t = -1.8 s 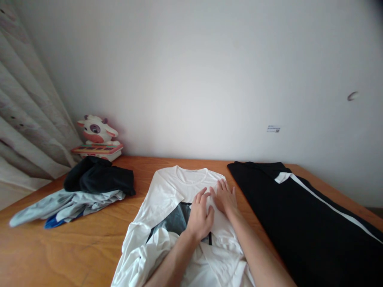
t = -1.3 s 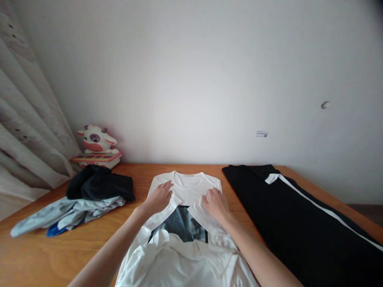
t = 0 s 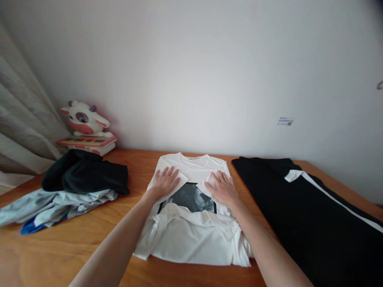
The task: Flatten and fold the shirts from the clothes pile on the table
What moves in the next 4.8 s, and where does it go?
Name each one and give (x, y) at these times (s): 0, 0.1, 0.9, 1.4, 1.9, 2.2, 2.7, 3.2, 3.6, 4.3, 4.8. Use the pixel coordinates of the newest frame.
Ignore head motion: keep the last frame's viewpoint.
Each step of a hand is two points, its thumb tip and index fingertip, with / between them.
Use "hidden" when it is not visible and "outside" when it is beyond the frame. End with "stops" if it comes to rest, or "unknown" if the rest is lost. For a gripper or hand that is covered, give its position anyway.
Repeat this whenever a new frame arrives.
white T-shirt with gray print: (190, 204) (191, 204) (191, 205) (191, 207) (193, 212) (191, 217) (190, 216) (190, 219) (189, 221) (189, 224) (187, 255)
left hand: (177, 180)/(178, 171) (178, 177)/(178, 171) (162, 217)/(167, 213) (153, 255)/(162, 218) (133, 219)/(141, 213) (119, 220)/(121, 238) (154, 245)/(151, 237) (149, 224)/(150, 225) (146, 222)/(149, 217) (134, 265)/(143, 254) (100, 275)/(112, 260)
right hand: (207, 184)/(212, 174) (206, 183)/(212, 173) (212, 183)/(213, 183) (228, 250)/(226, 226) (258, 213)/(251, 214) (256, 214)/(249, 219) (231, 241)/(231, 231) (237, 231)/(243, 234) (245, 220)/(244, 221) (249, 275)/(244, 253) outside

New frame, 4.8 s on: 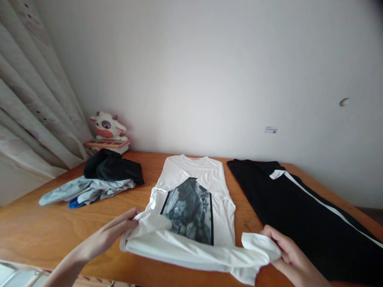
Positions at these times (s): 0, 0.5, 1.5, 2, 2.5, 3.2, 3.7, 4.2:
white T-shirt with gray print: (189, 214) (188, 220) (190, 204) (191, 197) (192, 205) (192, 208) (192, 214) (191, 226)
left hand: (136, 223)/(140, 219) (128, 228)/(133, 221) (135, 224)/(121, 242) (119, 196)/(126, 197) (121, 213)/(123, 220) (120, 228)/(121, 236) (130, 236)/(120, 243) (128, 219)/(118, 230)
right hand: (263, 251)/(267, 255) (267, 236)/(256, 227) (240, 243)/(235, 239) (264, 220)/(254, 214) (271, 236)/(262, 235) (279, 254)/(274, 243) (260, 255)/(271, 268) (263, 242)/(264, 247)

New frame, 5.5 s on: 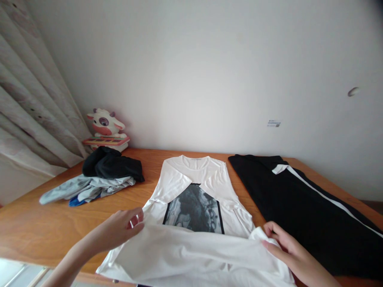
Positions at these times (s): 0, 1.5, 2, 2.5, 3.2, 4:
left hand: (143, 224)/(138, 227) (142, 209)/(144, 212) (141, 228)/(154, 218) (142, 199)/(146, 197) (145, 226)/(160, 211) (135, 190)/(128, 189)
right hand: (263, 238)/(262, 236) (274, 222)/(263, 220) (266, 230)/(261, 226) (274, 219)/(271, 215) (266, 220)/(263, 215) (269, 219)/(268, 225)

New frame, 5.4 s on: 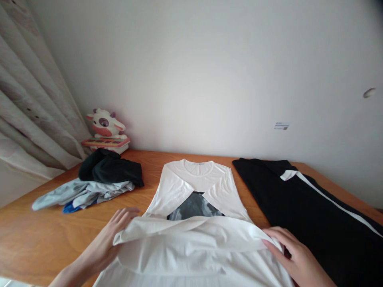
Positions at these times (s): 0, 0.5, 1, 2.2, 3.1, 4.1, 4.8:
white T-shirt with gray print: (195, 231) (196, 226) (194, 178) (195, 173) (194, 172) (198, 188) (198, 198)
left hand: (133, 236)/(142, 221) (137, 184)/(144, 184) (163, 188)/(160, 182) unknown
right hand: (263, 242)/(261, 237) (264, 214)/(273, 226) (240, 200)/(240, 192) (229, 174)/(232, 178) (236, 169)/(238, 171) (256, 207)/(252, 202) (272, 232)/(265, 226)

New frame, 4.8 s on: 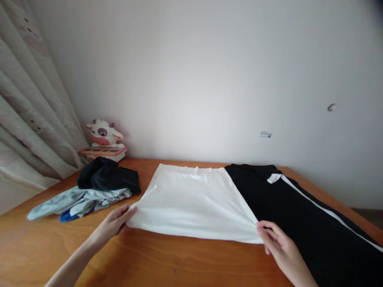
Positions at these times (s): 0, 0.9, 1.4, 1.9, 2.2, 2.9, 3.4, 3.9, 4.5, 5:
white T-shirt with gray print: (193, 203) (191, 226) (191, 232) (191, 237) (191, 237) (191, 237) (191, 237) (190, 234) (188, 228) (187, 221)
left hand: (139, 207)/(135, 217) (128, 240)/(114, 251) unknown
right hand: (257, 227)/(253, 224) (265, 259)/(260, 256) unknown

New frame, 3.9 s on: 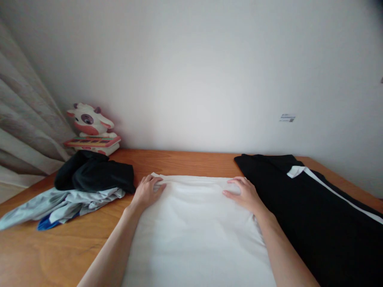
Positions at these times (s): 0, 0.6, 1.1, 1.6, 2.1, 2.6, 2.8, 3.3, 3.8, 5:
white T-shirt with gray print: (196, 234) (193, 228) (192, 220) (194, 221) (196, 234) (199, 232) (215, 228) (320, 219) (324, 224) (299, 207)
right hand: (226, 190)/(228, 182) (230, 179)/(231, 181) (226, 185)/(231, 181) (231, 194)/(236, 189) (245, 203)/(244, 204) (249, 212)/(251, 211) (282, 221)/(279, 224) outside outside (210, 194)/(209, 192)

